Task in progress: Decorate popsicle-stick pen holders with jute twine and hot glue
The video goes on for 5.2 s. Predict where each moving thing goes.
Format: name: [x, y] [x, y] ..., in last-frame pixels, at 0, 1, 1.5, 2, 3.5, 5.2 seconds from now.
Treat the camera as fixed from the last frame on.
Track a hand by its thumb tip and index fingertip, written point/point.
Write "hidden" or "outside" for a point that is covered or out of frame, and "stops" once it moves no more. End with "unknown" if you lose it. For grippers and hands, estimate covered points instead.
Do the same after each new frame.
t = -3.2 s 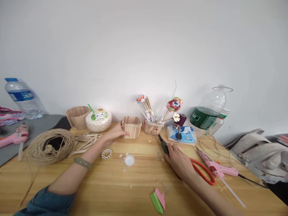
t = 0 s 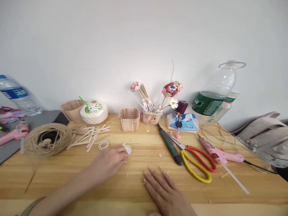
white bottle cap: [128, 149] [127, 150] [139, 151] [151, 153] stops
pink hot glue gun: [218, 155] [218, 155] [218, 155] [218, 155] [212, 152] [209, 142]
left hand: [125, 156]/[127, 160] [120, 156]/[123, 156] [137, 160]/[141, 159] unknown
right hand: [151, 211]/[144, 179] [153, 203]/[145, 165] [175, 164]/[167, 162] [175, 159]/[173, 161] [217, 153]/[216, 154] [190, 140]/[183, 128]

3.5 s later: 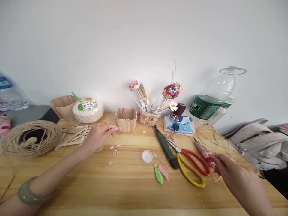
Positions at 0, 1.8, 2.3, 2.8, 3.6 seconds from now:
pink hot glue gun: [208, 157] [207, 148] [198, 137] [189, 138] [188, 153]
left hand: [116, 128]/[117, 132] [154, 143]/[154, 138] unknown
right hand: [212, 158]/[211, 159] [188, 144]/[180, 131] [178, 133]/[173, 119] [174, 137]/[167, 127] [200, 156]/[185, 147]

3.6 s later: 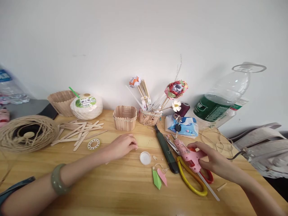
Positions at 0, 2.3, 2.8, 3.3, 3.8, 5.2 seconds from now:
left hand: [135, 146]/[136, 148] [125, 160]/[129, 159] [124, 160]/[128, 159] [124, 160]/[128, 159] [125, 160]/[126, 159] [125, 138]/[128, 141]
right hand: [202, 162]/[187, 150] [134, 157]/[131, 159] [134, 155]/[131, 158] [134, 155]/[131, 159] [136, 153]/[132, 157] [145, 143]/[145, 146]

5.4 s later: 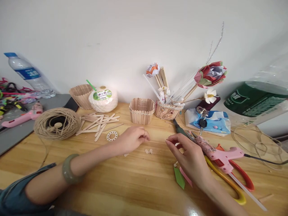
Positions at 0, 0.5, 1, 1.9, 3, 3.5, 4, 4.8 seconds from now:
small rounded popsicle-stick tip: [146, 139] [141, 148] [144, 156] [147, 157] [146, 154] stops
left hand: [143, 138]/[149, 141] [139, 146]/[145, 145] [145, 155]/[149, 154] [146, 156]/[146, 157] [145, 155]/[142, 161] [144, 158]/[147, 157] [143, 157]/[146, 159] [143, 159]/[145, 161]
right hand: [168, 140]/[167, 144] [151, 168]/[149, 170] [157, 159]/[154, 165] [157, 164]/[152, 168] [156, 165]/[148, 158] [156, 164]/[148, 155] [156, 166]/[148, 158] [156, 166]/[148, 157]

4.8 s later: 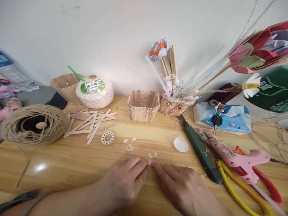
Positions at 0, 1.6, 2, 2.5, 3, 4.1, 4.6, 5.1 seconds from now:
small rounded popsicle-stick tip: [126, 141] [126, 138] [153, 175] [161, 176] [158, 176] [157, 165] [158, 166] [160, 164]
left hand: [147, 169]/[148, 170] [123, 136]/[127, 139] [160, 174]/[152, 168] [156, 172]/[155, 165] [141, 161]/[148, 165] [144, 164]/[146, 172] [141, 169]/[141, 177] [136, 153]/[140, 156]
right hand: [162, 176]/[152, 164] [165, 182]/[155, 170] [162, 184]/[151, 171] [170, 178]/[159, 178] [163, 177]/[164, 186] [162, 164]/[161, 166] [165, 163]/[159, 165] [169, 163]/[162, 163]

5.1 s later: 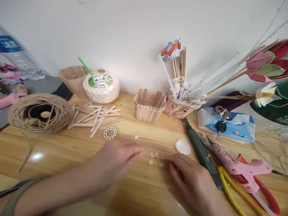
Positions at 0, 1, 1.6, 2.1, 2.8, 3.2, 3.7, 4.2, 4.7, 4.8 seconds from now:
small rounded popsicle-stick tip: [136, 137] [137, 138] [137, 137] [139, 131] [159, 179] [158, 165] [156, 164] stops
left hand: [140, 151]/[143, 154] [135, 133]/[137, 138] [137, 134]/[138, 137] [139, 129]/[138, 131] [156, 176]/[154, 171] [139, 149]/[142, 151] [149, 165]/[150, 165] [150, 163]/[147, 167] stops
right hand: [171, 164]/[163, 163] [172, 163]/[167, 163] [170, 165]/[169, 173] [169, 169]/[166, 175] [166, 180]/[157, 180] [162, 164]/[159, 169] [164, 168]/[155, 170] [165, 170]/[155, 171] [166, 168]/[156, 167] [164, 168]/[156, 167]

